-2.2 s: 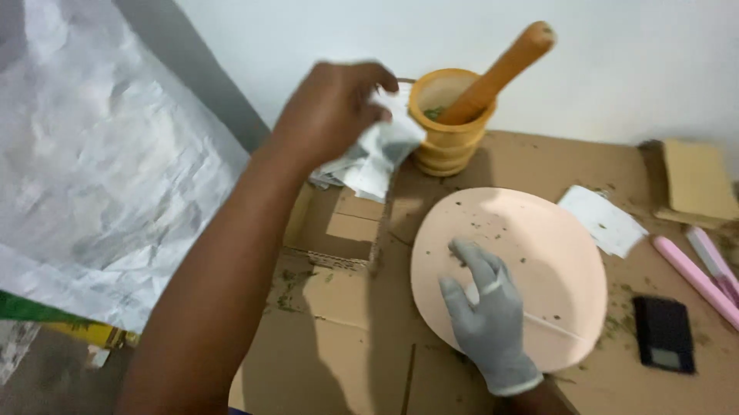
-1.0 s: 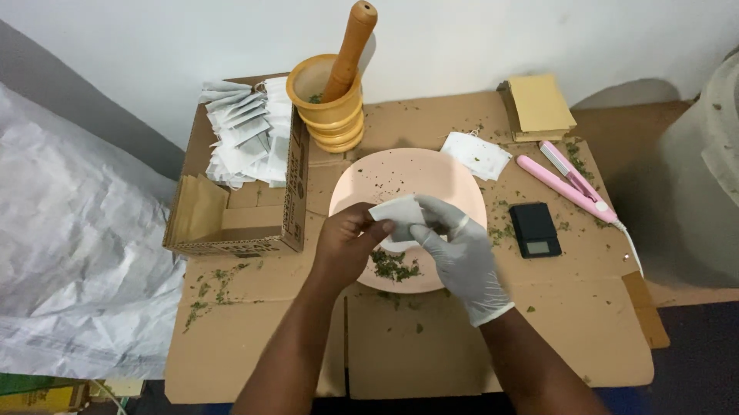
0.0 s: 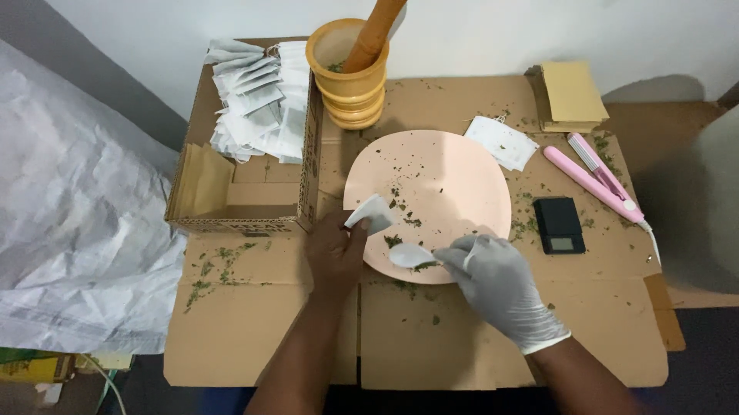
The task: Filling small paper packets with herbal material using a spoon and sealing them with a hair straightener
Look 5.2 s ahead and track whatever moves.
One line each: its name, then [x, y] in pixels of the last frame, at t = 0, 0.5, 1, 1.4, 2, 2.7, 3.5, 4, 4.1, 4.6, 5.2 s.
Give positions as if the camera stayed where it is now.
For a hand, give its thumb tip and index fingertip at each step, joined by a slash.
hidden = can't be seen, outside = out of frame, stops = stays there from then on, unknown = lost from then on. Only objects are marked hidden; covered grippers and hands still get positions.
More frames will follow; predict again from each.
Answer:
white plastic spoon: [434, 258] [444, 261] [437, 254] [431, 232] [448, 226] [473, 229] stops
left hand: [362, 217]/[354, 215] [362, 222]/[359, 218] [361, 219]/[360, 221] [361, 219]/[358, 217] [369, 221]/[367, 215] stops
right hand: [444, 262]/[441, 258] [463, 269]/[458, 265] [450, 261]/[450, 258] [449, 245]/[448, 245] [456, 241]/[454, 229] [589, 257]/[590, 236] [577, 255]/[576, 240] [583, 257]/[586, 234] stops

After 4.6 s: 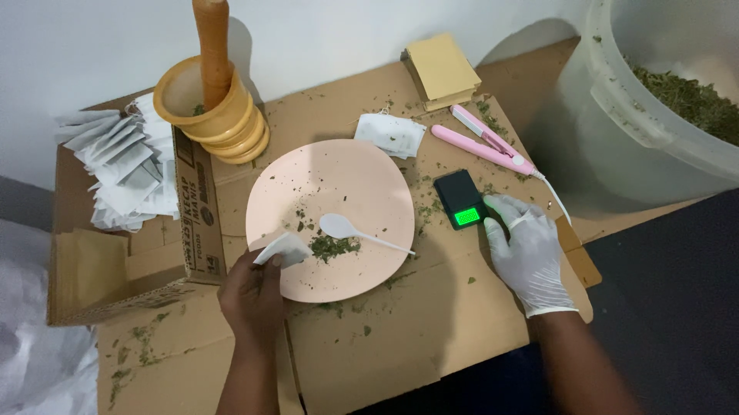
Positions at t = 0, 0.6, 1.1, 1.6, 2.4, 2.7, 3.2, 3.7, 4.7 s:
white paper herb packet: [285, 249] [285, 249] [285, 248] [306, 248] [402, 220] [445, 188] [459, 172] [456, 179] [458, 182]
left hand: [275, 260]/[271, 249] [274, 258]/[272, 251] [276, 257]/[273, 249] [294, 251]/[290, 246] [394, 229]/[387, 218] [354, 246]/[349, 233] [301, 274]/[297, 257] stops
right hand: [490, 222]/[487, 198] [493, 221]/[486, 199] [472, 195]/[464, 183] [487, 196]/[480, 175] [419, 232]/[414, 223] [460, 201]/[458, 191] [481, 178]/[476, 180] [474, 181]/[475, 179] [501, 175]/[500, 165]

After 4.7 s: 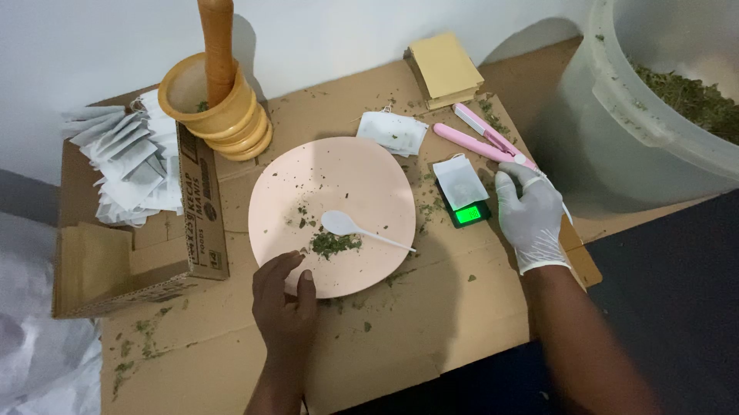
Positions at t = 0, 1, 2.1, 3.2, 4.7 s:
white paper herb packet: [460, 181] [460, 181] [460, 181] [436, 172] [296, 213]
white plastic spoon: [365, 232] [365, 232] [365, 232] [365, 232] [344, 210]
left hand: [302, 272]/[297, 256] [302, 275]/[301, 260] [302, 274]/[299, 259] [304, 271]/[299, 255] [274, 222]/[276, 214]
right hand: [503, 174]/[501, 165] [503, 176]/[498, 168] [489, 180]/[490, 170] [466, 184]/[472, 169] [382, 214]/[391, 204]

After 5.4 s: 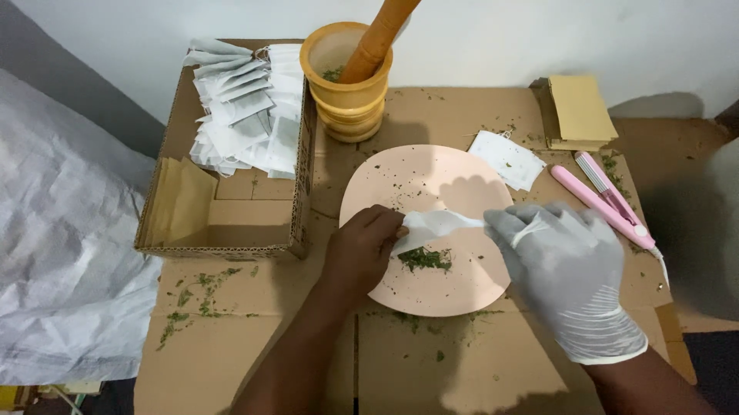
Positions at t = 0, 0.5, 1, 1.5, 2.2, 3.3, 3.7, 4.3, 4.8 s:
white plastic spoon: [476, 224] [468, 219] [464, 222] [462, 220] [460, 226] stops
left hand: [400, 227]/[400, 229] [399, 239]/[395, 203] [394, 229]/[388, 210] [393, 226]/[394, 207] [396, 227]/[396, 207] [393, 225]/[392, 201] stops
right hand: [493, 218]/[492, 218] [494, 200]/[492, 228] [475, 224]/[474, 221] [472, 222]/[475, 222] [470, 229]/[459, 224] stops

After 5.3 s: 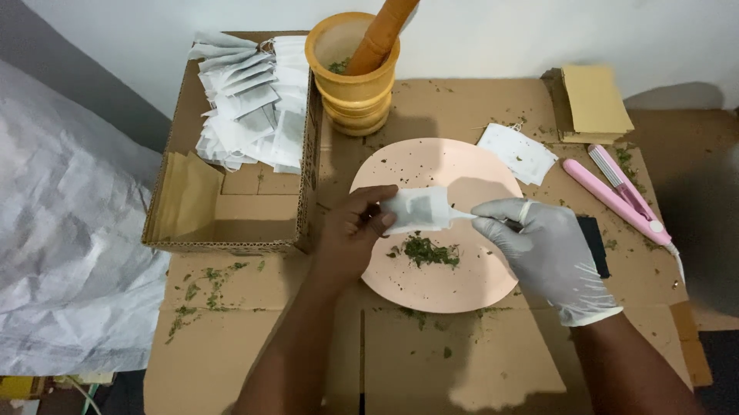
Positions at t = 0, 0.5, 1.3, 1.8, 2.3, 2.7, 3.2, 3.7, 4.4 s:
white paper herb packet: [416, 210] [413, 228] [406, 231] [401, 227] [362, 211] [367, 211] [380, 217] [412, 219] [422, 225]
white plastic spoon: [465, 216] [448, 231] [450, 234] [464, 228] [478, 227] [468, 234] [461, 239] stops
left hand: [393, 216]/[391, 192] [425, 245]/[416, 186] [397, 233]/[408, 191] [396, 237]/[403, 187] [400, 215]/[381, 179] [402, 217]/[379, 183] [412, 225]/[380, 179] [430, 247]/[404, 177] [410, 219]/[420, 199]
right hand: [482, 226]/[473, 216] [461, 237]/[456, 227] [468, 242]/[461, 228] [479, 241]/[474, 228] [498, 231]/[493, 226] [482, 242]/[484, 233] [438, 250]/[436, 230] [429, 224]/[432, 219] [431, 224]/[432, 217]

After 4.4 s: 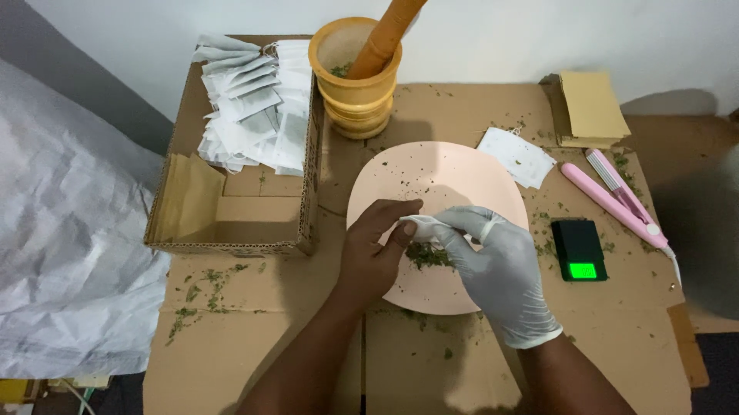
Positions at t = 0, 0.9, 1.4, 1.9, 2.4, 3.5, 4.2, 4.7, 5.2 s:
white paper herb packet: [423, 227] [428, 224] [405, 209] [410, 221] [413, 215] [429, 228] [417, 214] [415, 210] [426, 220]
left hand: [411, 221]/[421, 201] [429, 237]/[427, 218] [405, 215]/[404, 209] [404, 212]/[407, 213] [401, 214]/[407, 213] [414, 226]/[424, 221] [402, 217]/[408, 219] [402, 211]/[410, 209] [415, 223]/[421, 212]
right hand: [432, 226]/[432, 219] [466, 226]/[462, 211] [469, 245]/[475, 234] [468, 238]/[469, 220] [475, 247]/[486, 233] [438, 231]/[436, 221] [468, 232]/[470, 210] [452, 250]/[446, 236] [441, 223]/[437, 209]

